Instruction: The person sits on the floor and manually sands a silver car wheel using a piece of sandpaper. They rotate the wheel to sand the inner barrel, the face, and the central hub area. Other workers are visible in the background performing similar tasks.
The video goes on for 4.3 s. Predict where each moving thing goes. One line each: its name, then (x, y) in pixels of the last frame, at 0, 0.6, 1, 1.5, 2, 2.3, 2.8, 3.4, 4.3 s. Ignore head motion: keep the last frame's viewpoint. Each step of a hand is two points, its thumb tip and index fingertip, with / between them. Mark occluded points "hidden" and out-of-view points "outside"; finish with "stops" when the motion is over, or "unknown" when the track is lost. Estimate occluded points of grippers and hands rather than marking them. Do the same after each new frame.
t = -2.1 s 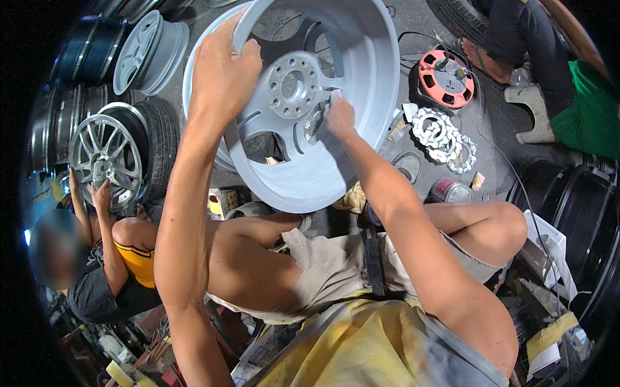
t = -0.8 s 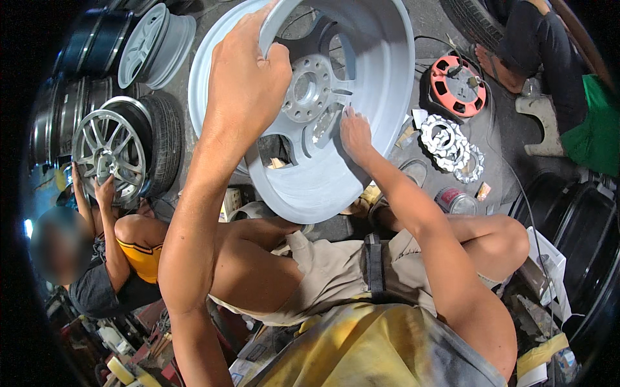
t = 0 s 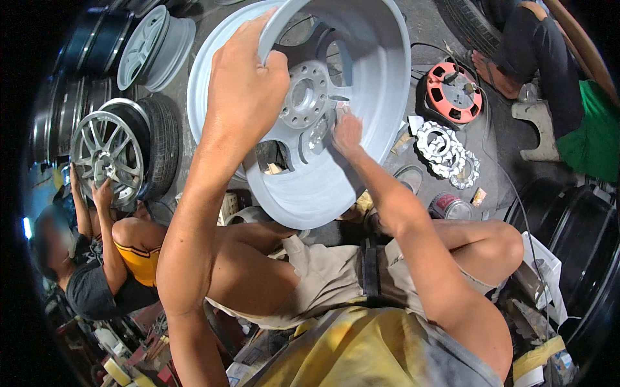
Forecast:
purple and white sandpaper piece: (342, 108) (332, 112) (328, 118) (304, 152) (337, 93) (336, 94) (324, 112) (302, 66) (316, 114)
left hand: (270, 51)/(272, 15) (276, 51)/(282, 16) (275, 50)/(278, 15) (273, 51)/(276, 16) (260, 55)/(265, 19) (266, 53)/(270, 17) (267, 35)/(259, 16) (262, 35)/(260, 15) (259, 24)/(255, 10)
right hand: (337, 114)/(338, 103) (329, 115)/(330, 107) (325, 115)/(327, 107) (302, 146)/(303, 148) (328, 100)/(328, 92) (329, 102)/(328, 91) (330, 113)/(326, 113) (297, 89)/(297, 83) (315, 116)/(322, 111)

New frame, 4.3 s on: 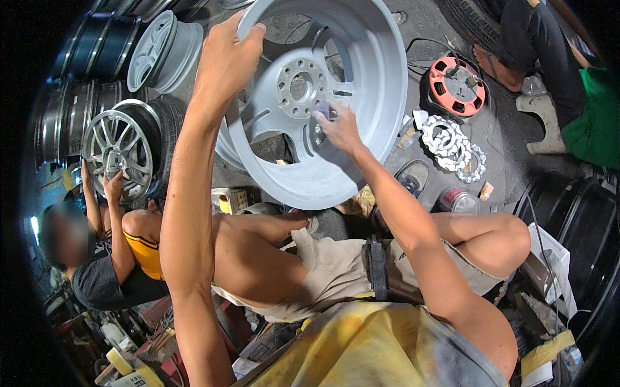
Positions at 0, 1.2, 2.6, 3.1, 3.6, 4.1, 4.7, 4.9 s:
light grey car wheel: (308, 95) (308, 87) (302, 93) (315, 97) (301, 106) (307, 110) (312, 115) (307, 114)
purple and white sandpaper piece: (321, 111) (271, 89) (313, 138) (287, 141) (392, 81) (312, 100) (307, 185) (308, 62)
left hand: (261, 25)/(257, 13) (266, 27)/(262, 16) (281, 23)/(274, 12) (325, 42)/(321, 13) (320, 45)/(318, 15) (328, 32)/(323, 14) (339, 30)/(336, 15) (301, 26)/(314, 18)
right hand: (319, 113)/(327, 108) (279, 111)/(273, 106) (319, 129)/(316, 120) (275, 156)/(266, 150) (396, 107)/(388, 98) (287, 117)/(273, 106) (314, 178)/(314, 179) (334, 71)/(314, 52)

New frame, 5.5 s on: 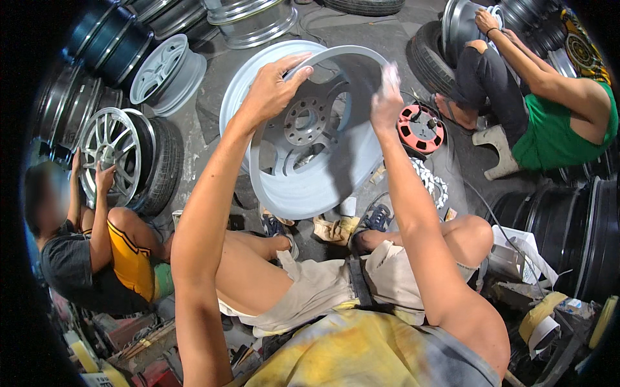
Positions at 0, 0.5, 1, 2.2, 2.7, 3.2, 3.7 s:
light grey car wheel: (310, 126) (310, 130) (309, 134) (269, 146) (275, 151) (267, 156) (271, 156)
purple and white sandpaper piece: (389, 74) (358, 212) hidden (329, 217) stops
left hand: (312, 69)/(311, 56) (304, 80)/(308, 66) (277, 59)/(271, 62) (216, 95)/(210, 104) (213, 107)/(205, 113) (206, 125)/(200, 121) (206, 105)/(204, 99)
right hand: (381, 95)/(385, 70) (351, 209)/(354, 206) (372, 99)/(352, 121) (355, 83)/(346, 112) (364, 195)/(369, 194) (366, 172)/(367, 165) (358, 197)/(357, 191)

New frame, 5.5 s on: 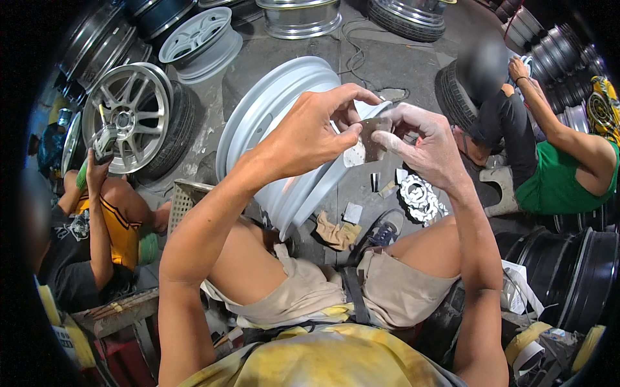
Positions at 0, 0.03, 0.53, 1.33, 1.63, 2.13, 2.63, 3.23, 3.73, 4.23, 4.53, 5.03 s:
purple and white sandpaper piece: (364, 142) (364, 141) (382, 131) (389, 140) (390, 138) (390, 137) (370, 207) hidden hidden (356, 213) stops
tan and dark sandpaper strip: (387, 190) (387, 190) (387, 190) (387, 190) (387, 190) (387, 190) (387, 190) (393, 192) (396, 194) (389, 160) (385, 160) (390, 123)
left hand: (357, 127)/(373, 103) (358, 127)/(374, 102) (367, 113)/(374, 110) (387, 122)/(389, 124) (385, 119)/(387, 128) (389, 127)/(386, 129) (367, 216)/(366, 213) (378, 206)/(380, 202) (390, 198)/(390, 196) (383, 150)/(382, 153) (387, 155)/(379, 134) (379, 154)/(376, 117)
right hand: (383, 138)/(382, 116) (380, 139)/(379, 119) (395, 121)/(385, 99) (400, 128)/(391, 115) (400, 125)/(391, 114) (397, 124)/(387, 114) (435, 120)/(430, 111) (444, 161)/(449, 147) (439, 158)/(441, 152) (415, 174)/(418, 158) (398, 167)/(397, 160) (393, 147)/(398, 150)

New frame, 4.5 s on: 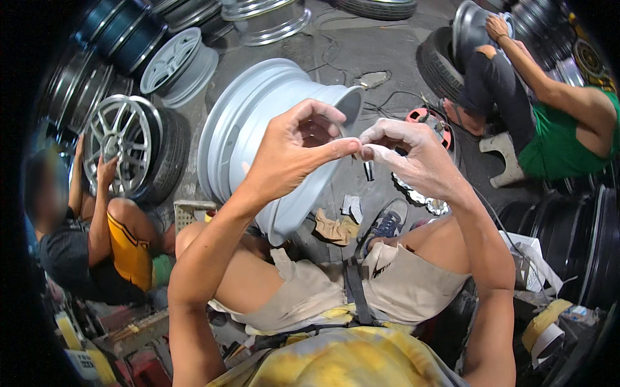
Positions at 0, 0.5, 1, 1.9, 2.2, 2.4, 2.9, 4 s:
tan and dark sandpaper strip: (355, 149) (358, 109) (363, 116) (390, 168) (395, 190) (393, 193) (372, 213) (372, 213)
small dark sandpaper roll: hidden hidden hidden hidden hidden hidden (369, 197) (311, 147)
left hand: (350, 144)/(341, 123) (343, 145)/(332, 107) (343, 156)/(353, 114) (337, 211)/(338, 208) (337, 211)/(338, 210) (338, 217)/(339, 214) (354, 201)/(350, 192) (255, 71)/(252, 62)
right hand: (367, 154)/(365, 147) (360, 134)/(368, 135) (360, 146)/(355, 136) (402, 153)/(401, 147) (408, 172)/(404, 172) (400, 178)/(396, 176) (387, 196)/(382, 179) (313, 149)/(309, 146)

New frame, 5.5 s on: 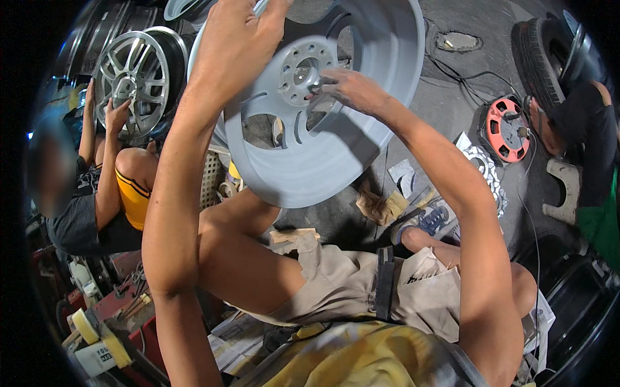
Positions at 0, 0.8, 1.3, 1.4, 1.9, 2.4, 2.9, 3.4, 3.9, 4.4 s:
small dark sandpaper roll: (315, 89) (329, 85) (309, 101) (311, 100) (338, 82) (331, 81) (330, 80) (332, 81) (329, 83) (325, 87)
right hand: (331, 94)/(311, 92) (328, 104)/(318, 97) (316, 96)/(310, 100) (320, 93)/(313, 97) (349, 80)/(343, 80) (333, 86)/(331, 80) (331, 77)/(337, 82) (332, 83)/(336, 79) (331, 88)/(330, 81) (328, 90)/(328, 83)

